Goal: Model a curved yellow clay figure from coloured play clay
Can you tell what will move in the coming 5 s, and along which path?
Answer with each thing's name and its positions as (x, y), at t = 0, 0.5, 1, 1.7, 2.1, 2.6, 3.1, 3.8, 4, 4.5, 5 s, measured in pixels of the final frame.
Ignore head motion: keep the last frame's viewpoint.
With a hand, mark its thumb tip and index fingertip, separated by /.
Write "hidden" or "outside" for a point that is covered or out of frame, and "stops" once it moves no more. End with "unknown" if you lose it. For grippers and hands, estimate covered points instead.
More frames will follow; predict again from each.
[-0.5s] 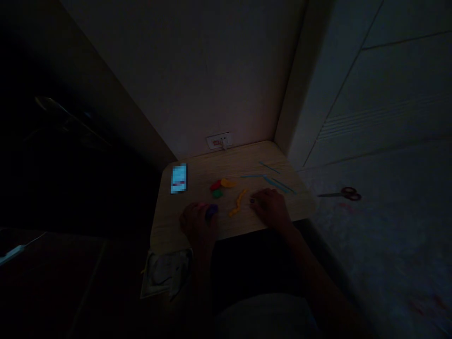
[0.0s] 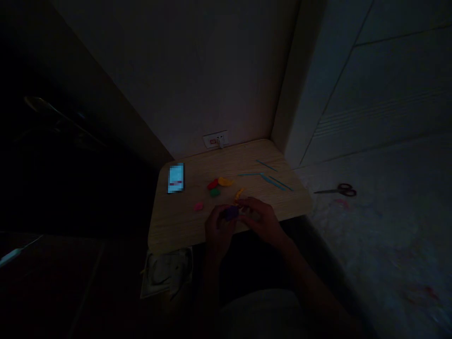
large purple clay lump: (230, 213) (231, 217) (236, 216) (237, 218) (234, 217) (235, 217) (237, 219) (217, 214) stops
small purple clay piece: hidden hidden hidden hidden hidden hidden hidden (258, 199) (255, 199) (254, 206) (247, 210)
left hand: (236, 217)/(230, 208) (239, 220)/(233, 213) (242, 219)/(237, 212) (236, 213)/(235, 211) (242, 218)/(236, 214) (245, 218)/(237, 215) (245, 221)/(239, 217) (220, 211)/(219, 206) (221, 212)/(218, 204) (226, 213)/(227, 210) (251, 216)/(248, 210)
right hand: (238, 216)/(235, 203) (238, 216)/(235, 212) (245, 208)/(244, 207) (240, 217)/(236, 213) (248, 205)/(247, 211) (239, 213)/(238, 210) (245, 211)/(244, 215) (262, 197)/(258, 193) (257, 201)/(254, 194) (252, 208)/(256, 210) (246, 209)/(251, 211)

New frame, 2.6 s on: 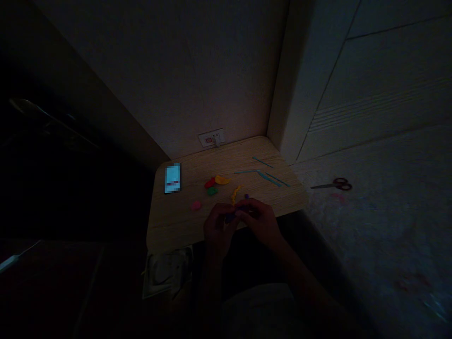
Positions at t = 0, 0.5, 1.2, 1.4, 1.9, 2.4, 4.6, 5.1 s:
large purple clay lump: (232, 215) (234, 217) (215, 213) stops
small purple clay piece: hidden hidden (254, 197) (252, 197) (250, 203) (244, 208) hidden hidden
left hand: (241, 216)/(234, 213) (242, 218)/(236, 215) (218, 210)/(216, 205) (218, 210)/(215, 203) (223, 212)/(223, 208) (247, 214)/(245, 208) unknown
right hand: (235, 211)/(235, 208) (242, 209)/(241, 213) (258, 195)/(254, 191) (253, 198)/(250, 192) (248, 205)/(252, 207) (242, 207)/(248, 208) (212, 229)/(228, 198) (218, 260)/(219, 206)

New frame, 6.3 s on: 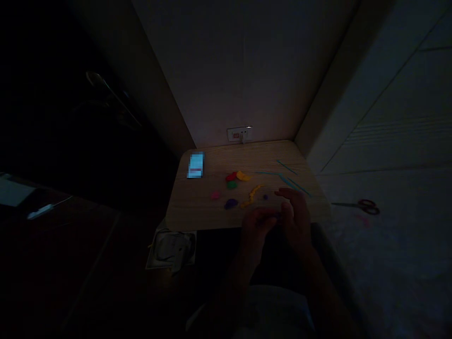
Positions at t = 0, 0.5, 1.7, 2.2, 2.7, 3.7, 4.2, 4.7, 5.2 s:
small purple clay piece: (278, 211) (265, 210) hidden hidden hidden hidden hidden (265, 214) (270, 219)
left hand: (279, 218)/(273, 212) (262, 209)/(261, 205) (267, 216)/(268, 216) (267, 214)/(268, 215) (268, 213)/(270, 214) (266, 213)/(268, 216) (268, 220)/(265, 215) (268, 218)/(265, 209) (264, 211)/(267, 220)
right hand: (284, 204)/(276, 195) (264, 214)/(261, 205) (265, 219)/(260, 212) (265, 219)/(261, 213) (265, 218)/(260, 213) (267, 217)/(263, 214) (268, 218)/(262, 212) (267, 219)/(263, 209) (277, 212)/(272, 202)

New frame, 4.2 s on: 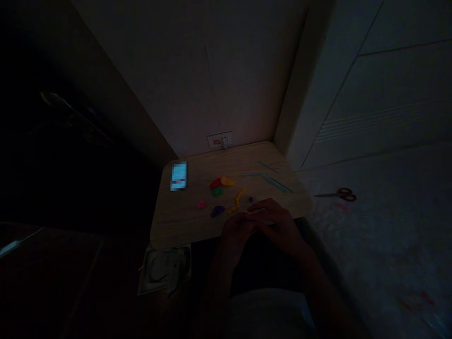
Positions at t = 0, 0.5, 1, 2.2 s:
left hand: (252, 224)/(250, 219) (253, 222)/(250, 214) (248, 216)/(253, 224) (246, 215)/(246, 218)
right hand: (252, 222)/(246, 218) (252, 223)/(247, 214) (260, 215)/(255, 206) unknown

